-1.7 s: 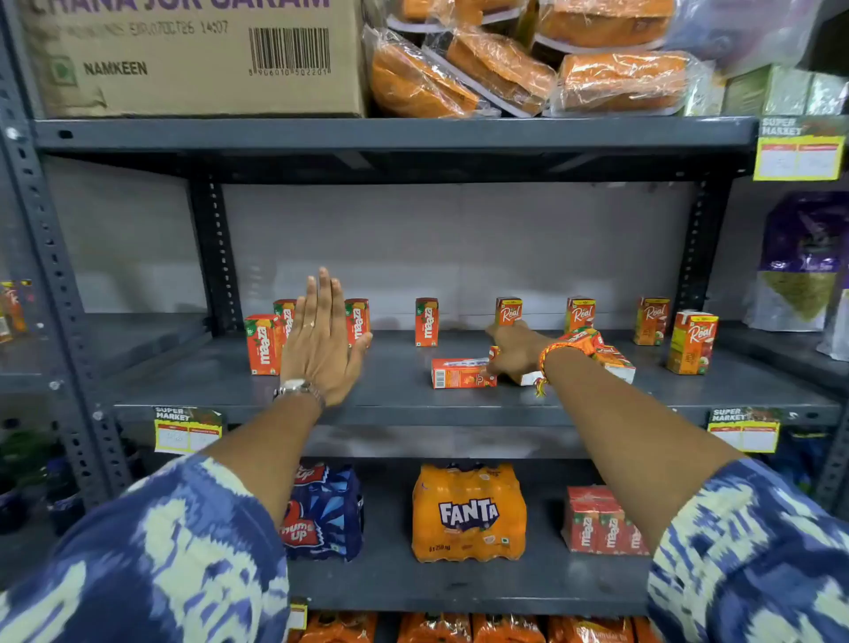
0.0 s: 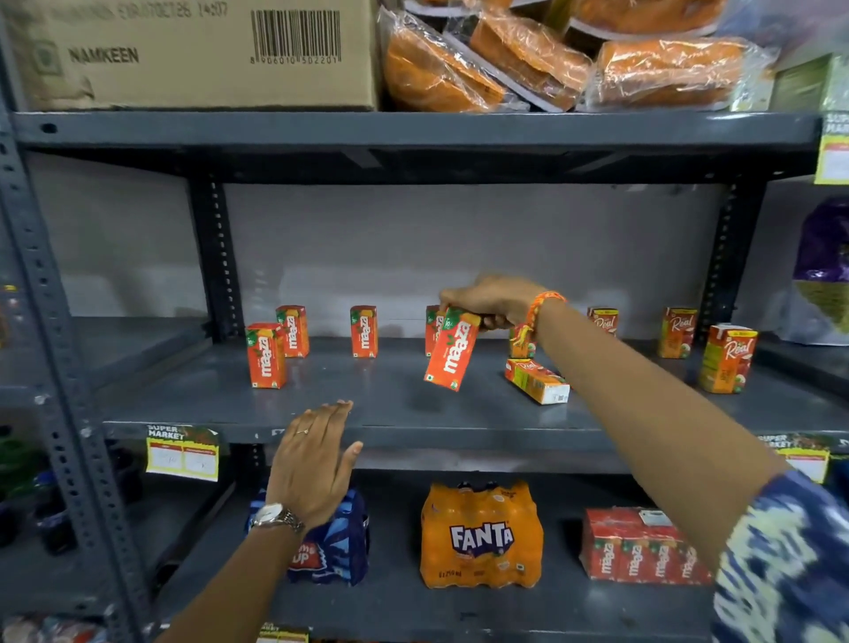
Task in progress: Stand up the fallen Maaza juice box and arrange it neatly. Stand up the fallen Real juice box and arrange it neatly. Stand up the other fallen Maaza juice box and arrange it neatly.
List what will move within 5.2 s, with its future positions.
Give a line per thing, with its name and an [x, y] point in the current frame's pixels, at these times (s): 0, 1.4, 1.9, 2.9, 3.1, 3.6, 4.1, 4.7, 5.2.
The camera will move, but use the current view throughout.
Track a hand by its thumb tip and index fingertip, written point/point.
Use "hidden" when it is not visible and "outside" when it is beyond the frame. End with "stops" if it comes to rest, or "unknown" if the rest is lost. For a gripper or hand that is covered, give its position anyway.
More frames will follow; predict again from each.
red Maaza juice box: [452, 349] [432, 360] stops
orange Real juice box: [536, 382] [532, 379] [556, 336] [561, 341] [543, 351] [535, 359] stops
red Maaza juice box: [609, 355] [609, 355] [609, 355] [609, 355] [609, 355] [598, 360] [586, 361] [650, 320] [654, 325]
left hand: [354, 441]/[345, 408] [449, 444]/[433, 417] [456, 448]/[443, 417] [455, 446]/[444, 423] [456, 445]/[445, 423] [455, 442]/[443, 423] [448, 448]/[440, 418] stops
right hand: [440, 301]/[459, 317] [533, 383]/[563, 388] [545, 352]/[575, 379] [535, 359]/[566, 371] [514, 370]/[547, 374] [579, 368]/[591, 382] [567, 358]/[596, 368] [644, 353]/[638, 333] [653, 360]/[653, 326]

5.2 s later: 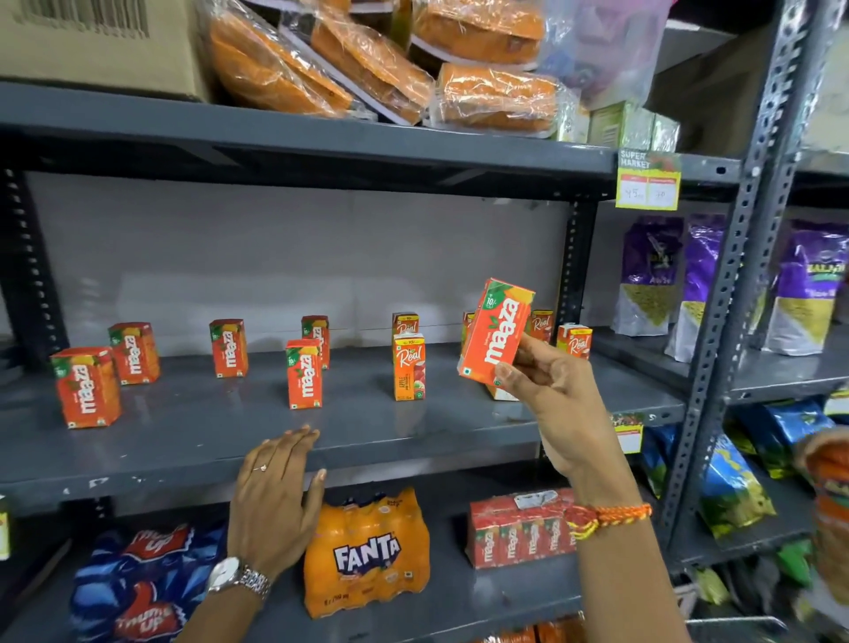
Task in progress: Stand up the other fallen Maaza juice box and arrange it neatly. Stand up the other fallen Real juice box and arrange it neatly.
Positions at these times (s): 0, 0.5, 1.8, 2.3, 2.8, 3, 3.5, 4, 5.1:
orange Real juice box: [409, 367] [409, 367] [409, 367] [409, 367] [409, 367] [409, 367] [409, 367] [409, 367] [429, 363]
red Maaza juice box: [496, 333] [254, 346] [202, 382] stops
orange Real juice box: [501, 392] [501, 392] [501, 392] [497, 369] [570, 321] [566, 319] [516, 355] [508, 357] [505, 357]
left hand: [320, 476]/[313, 440] [148, 485]/[136, 457] [359, 451]/[340, 410] [410, 444]/[395, 423] [410, 444]/[394, 422] [410, 443]/[395, 421] [412, 444]/[395, 423] [403, 399]/[381, 377] [432, 391]/[415, 375]
right hand: [496, 365]/[497, 333] [264, 388]/[264, 357] [508, 359]/[533, 369] [492, 372]/[493, 375] [551, 346]/[545, 330] [546, 343]/[547, 329] [512, 376]/[516, 363] [509, 379]/[510, 362] [515, 382]/[518, 370]

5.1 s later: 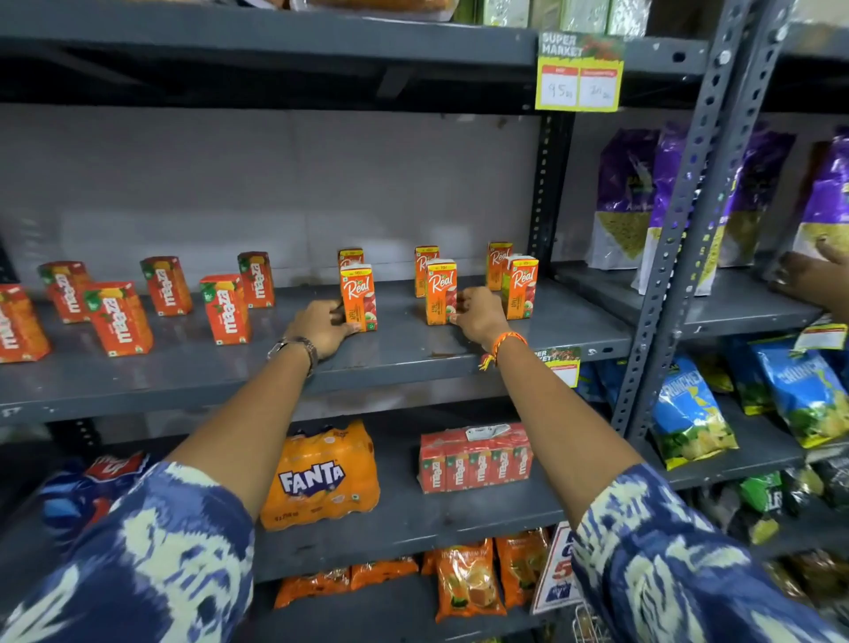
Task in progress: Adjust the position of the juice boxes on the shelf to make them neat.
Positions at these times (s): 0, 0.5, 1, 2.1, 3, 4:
red Maaza juice box: [118, 320] [118, 320] [118, 320] [127, 317] [136, 314] [143, 317]
left hand: [361, 327]/[349, 312] [353, 362]/[332, 345] [352, 364]/[330, 343] [122, 348]/[118, 328] [124, 347]/[109, 316] [40, 342]/[8, 342]
right hand: [452, 317]/[458, 305] [493, 305]/[524, 299] [512, 296]/[547, 287] [229, 340]/[249, 319] [239, 340]/[259, 320] [267, 372]/[294, 358]

